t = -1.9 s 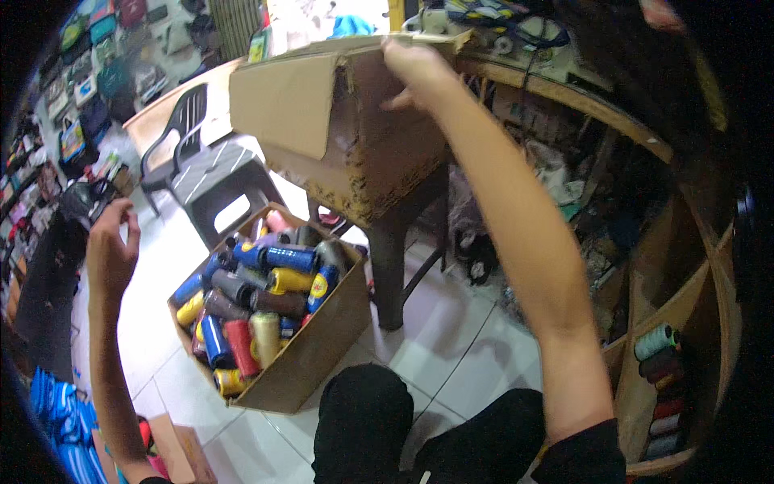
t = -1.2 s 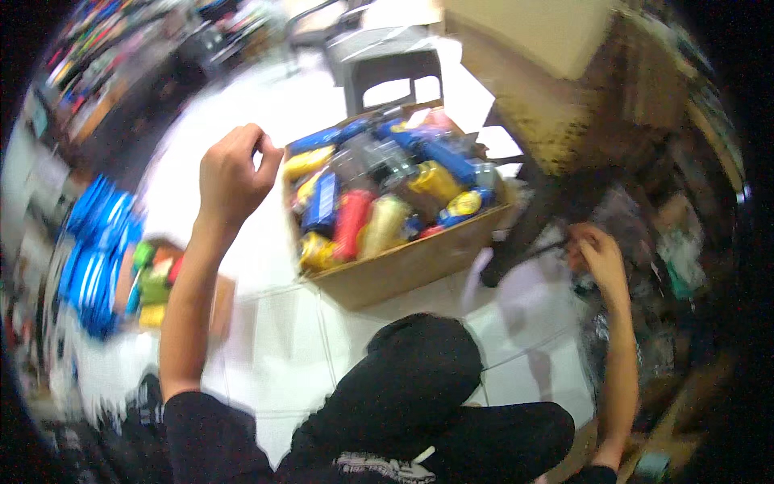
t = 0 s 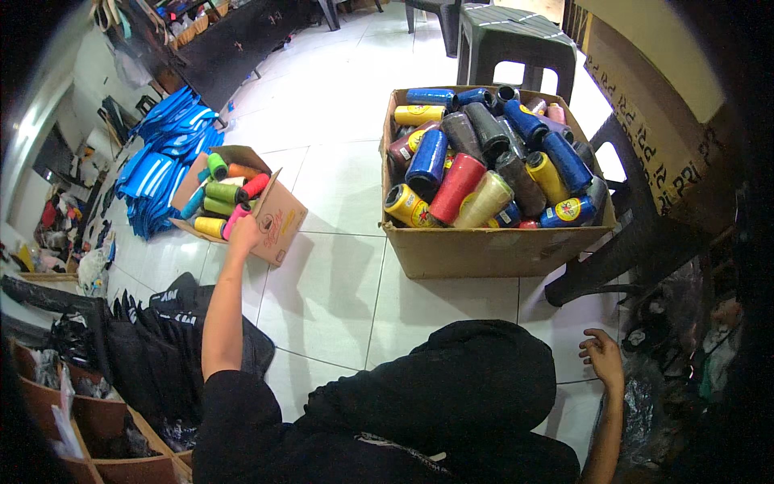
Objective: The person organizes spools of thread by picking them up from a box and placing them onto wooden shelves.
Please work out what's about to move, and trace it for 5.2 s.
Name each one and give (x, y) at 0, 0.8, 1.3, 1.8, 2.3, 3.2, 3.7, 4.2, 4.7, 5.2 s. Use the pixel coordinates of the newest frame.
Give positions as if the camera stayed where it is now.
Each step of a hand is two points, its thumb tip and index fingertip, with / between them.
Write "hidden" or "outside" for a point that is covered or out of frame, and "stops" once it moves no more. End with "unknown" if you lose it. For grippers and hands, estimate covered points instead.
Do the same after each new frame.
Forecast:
small open cardboard box: (242, 208) (286, 251) (348, 306) (404, 324) (384, 316) (591, 365) (621, 423) (623, 443) stops
olive green thread spool: (224, 192) (224, 192) (224, 192) (224, 192) (224, 192) (224, 192) (224, 192) (224, 192) (627, 483) hidden
neon green thread spool: (216, 166) (216, 166) (216, 166) (216, 166) (216, 166) (216, 166) (216, 166) (216, 166) (654, 434) hidden
left hand: (260, 229)/(254, 223) (286, 288)/(291, 277) (366, 366)/(366, 347) (461, 393)/(464, 369) (258, 269)/(255, 272) (510, 280)/(528, 250) (633, 337)/(647, 325) (667, 336)/(675, 339) (652, 409)/(653, 431) unknown
right hand: (589, 345)/(586, 334) (587, 363)/(585, 353) (573, 354)/(568, 347) (459, 340)/(468, 341) (485, 318)/(485, 332) (619, 404)/(610, 417) (612, 479)/outside outside outside unknown

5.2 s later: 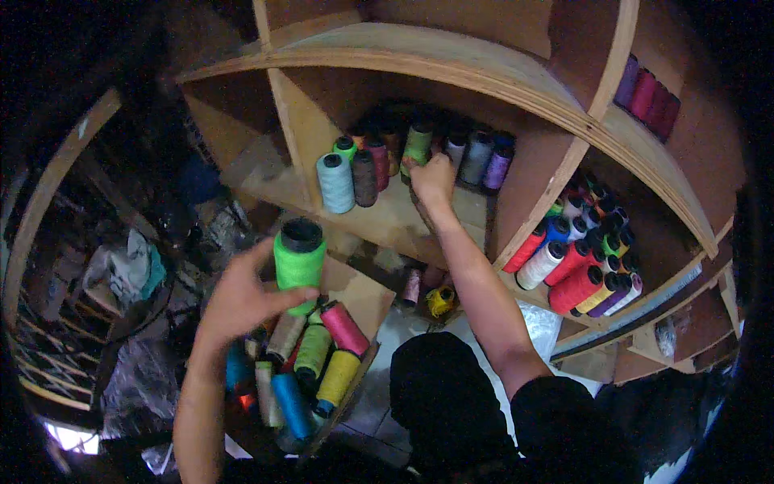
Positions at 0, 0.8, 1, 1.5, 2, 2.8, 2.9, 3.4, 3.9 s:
olive green thread spool: (417, 148) (467, 165) (472, 170) (464, 169) (448, 167) stops
neon green thread spool: (299, 264) (291, 297) (304, 278) (438, 185) (489, 180) stops
bright blue thread spool: (290, 405) (290, 405) (290, 405) (290, 405) (300, 420) (274, 295) (308, 252) (407, 165) (406, 151)
cream thread spool: (285, 335) (285, 335) (285, 335) (285, 335) (285, 335) (285, 335) (285, 335) (293, 321) (287, 327)
left hand: (309, 296)/(295, 251) (307, 317)/(297, 284) (311, 298)/(300, 267) (326, 328)/(325, 283) (297, 408)/(322, 388) (264, 338)/(261, 301) (305, 276)/(293, 253) (313, 325)/(303, 302) (305, 334)/(288, 308)
right hand: (411, 161)/(429, 154) (456, 181)/(481, 176) (436, 197)/(462, 177) (437, 186)/(458, 162) (482, 160)/(485, 153) (345, 328)/(325, 285) (332, 297)/(326, 259) (396, 188)/(409, 179) (401, 174)/(416, 173)

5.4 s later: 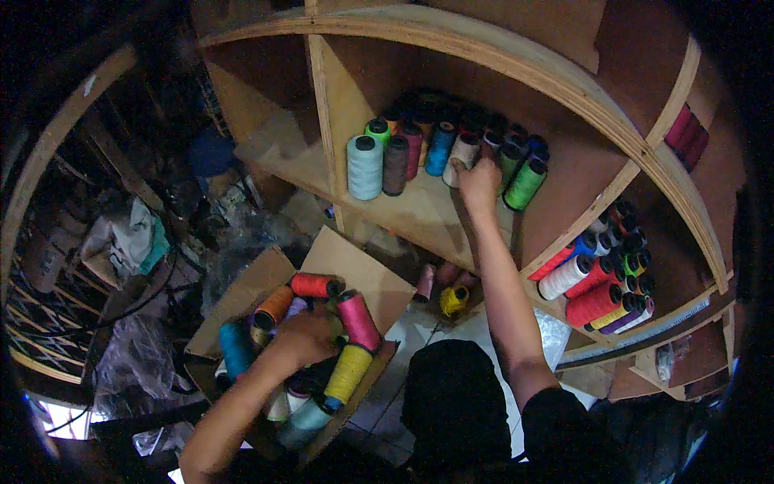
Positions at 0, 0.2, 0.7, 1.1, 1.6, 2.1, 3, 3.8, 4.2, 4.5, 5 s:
light green thread spool: (324, 333) (308, 307) (397, 256) (486, 174) (485, 174) stops
pink thread spool: (358, 321) (358, 321) (358, 321) (358, 322) (355, 306) (447, 226) (504, 190) stops
orange-red thread spool: (316, 286) (316, 286) (316, 286) (316, 286) (316, 286) (316, 286) (316, 286) (320, 288) (349, 234) (529, 212) (519, 210)
left hand: (333, 351)/(320, 311) (321, 322)/(314, 270) (377, 287)/(356, 225) (346, 354)/(370, 329) (342, 316)/(346, 290) (442, 246)/(418, 192) (481, 216)/(480, 208) (308, 301)/(313, 270) (364, 249)/(348, 227) (519, 223)/(511, 204) (497, 226)/(496, 216)
right hand: (453, 160)/(477, 145) (432, 211)/(448, 186) (415, 286)/(425, 242) (483, 173)/(514, 157) (483, 180)/(512, 160) (445, 270)/(459, 232) (491, 223)/(489, 212) (351, 311)/(346, 291) (365, 272)/(376, 235) (386, 329)/(377, 302) (394, 333)/(386, 315)

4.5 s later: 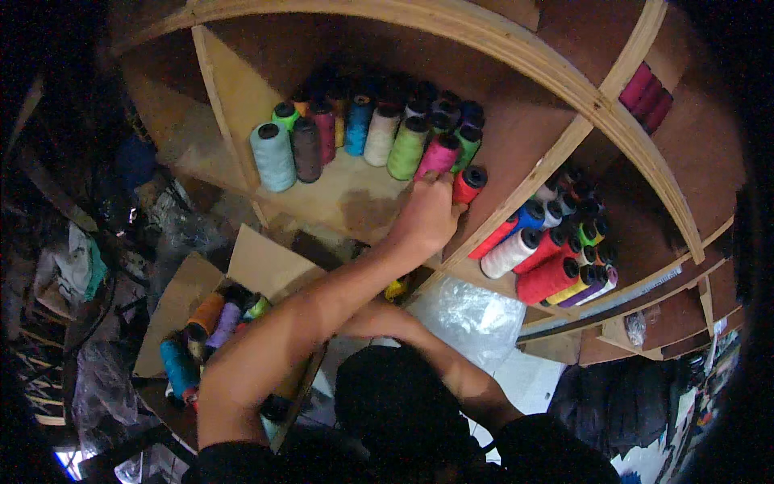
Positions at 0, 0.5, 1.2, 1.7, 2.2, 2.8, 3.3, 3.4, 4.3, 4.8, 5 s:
yellow thread spool: (291, 374) (291, 377) (290, 380) (334, 170) (348, 141) stops
orange thread spool: (204, 316) (204, 316) (208, 306) (201, 297) (179, 273) (197, 260) (186, 267) (180, 270) (200, 302) (190, 301) (179, 294)
left hand: (456, 199)/(445, 179) (433, 203)/(431, 192) (218, 340)/(212, 315) (189, 323)/(179, 291) (188, 310)/(182, 279) (227, 305)/(214, 268) (222, 305)/(208, 272) (217, 305)/(210, 273) (227, 341)/(217, 290) (193, 325)/(178, 289) (197, 322)/(170, 284)
right hand: (322, 325)/(311, 296) (332, 328)/(324, 309) (313, 369)/(286, 368) (337, 197)/(344, 167) (347, 152)/(367, 138) (236, 289)/(233, 242) (243, 256)/(243, 249) (249, 244)/(247, 240) (248, 249)/(250, 249) (249, 314)/(264, 316) (248, 316)/(258, 321)

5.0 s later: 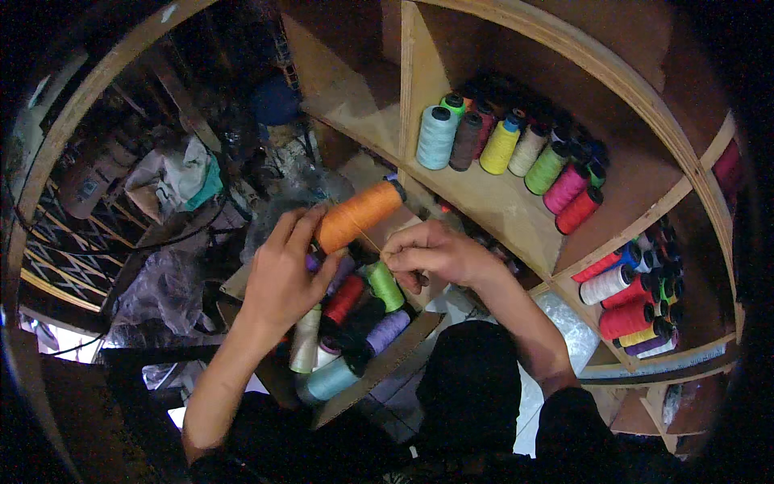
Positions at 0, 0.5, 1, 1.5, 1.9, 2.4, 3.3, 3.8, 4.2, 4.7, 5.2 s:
orange thread spool: (359, 214) (381, 212) (398, 220) (530, 164) (523, 161) stops
lavender thread spool: (339, 271) (339, 271) (339, 271) (339, 271) (340, 270) (341, 257) (358, 219) (358, 220) (385, 234) (511, 190) (541, 176)
left hand: (334, 254)/(323, 210) (360, 258)/(360, 233) (366, 260)/(373, 245) (342, 304)/(338, 271) (341, 303)/(331, 275) (338, 283)/(319, 262) (352, 239)/(362, 230) (351, 243)/(356, 226) (360, 264)/(373, 224) (311, 275)/(302, 257) (319, 314)/(310, 296)
right hand: (391, 262)/(393, 271) (414, 213)/(401, 200) (399, 252)/(393, 203) (523, 173)/(544, 163) (515, 176)/(535, 174) (448, 230)/(451, 210) (379, 278)/(375, 254) (404, 248)/(397, 259) (404, 253)/(397, 252) (500, 206)/(511, 190) (529, 187)/(552, 183)

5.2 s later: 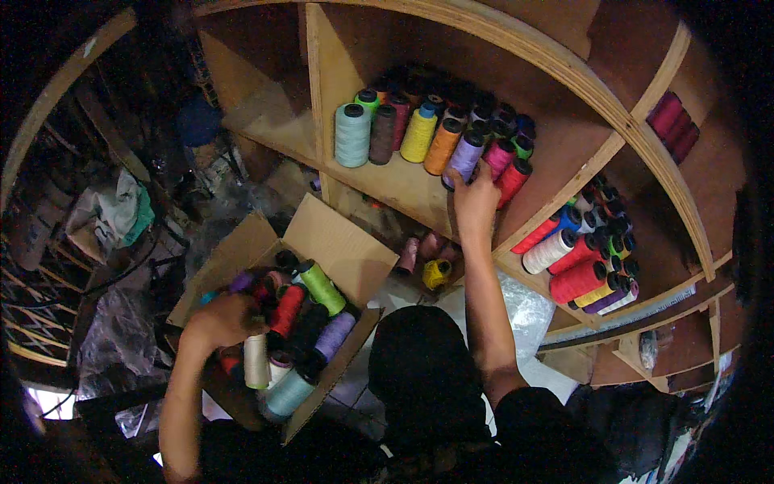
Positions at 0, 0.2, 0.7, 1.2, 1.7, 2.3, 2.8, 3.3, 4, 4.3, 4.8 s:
white thread spool with green core: (255, 356) (248, 354) (360, 243) (485, 181) (491, 171) stops
red thread spool: (287, 311) (287, 311) (287, 311) (287, 311) (287, 311) (287, 311) (285, 308) (365, 196) (410, 135) (414, 138) (395, 133)
large teal thread spool: (206, 309) (206, 309) (206, 309) (206, 309) (206, 309) (206, 309) (206, 309) (222, 333) (222, 279) (214, 249) (324, 208)
left hand: (264, 331)/(253, 314) (256, 328)/(251, 313) (355, 212)/(343, 187) (480, 197)/(468, 174) (466, 204)/(449, 193) (447, 196)/(436, 192) (254, 303)/(244, 296) (205, 337)/(232, 316) (224, 314)/(209, 264) (195, 264)/(198, 236) (270, 264)/(262, 229)
right hand: (454, 171)/(478, 163) (450, 177)/(472, 167) (367, 282)/(365, 241) (462, 247)/(486, 215) (459, 251)/(475, 221) (444, 258)/(448, 236) (307, 297)/(277, 289) (379, 204)/(377, 155) (406, 132)/(427, 110) (409, 142)/(436, 118) (357, 220)/(361, 167)

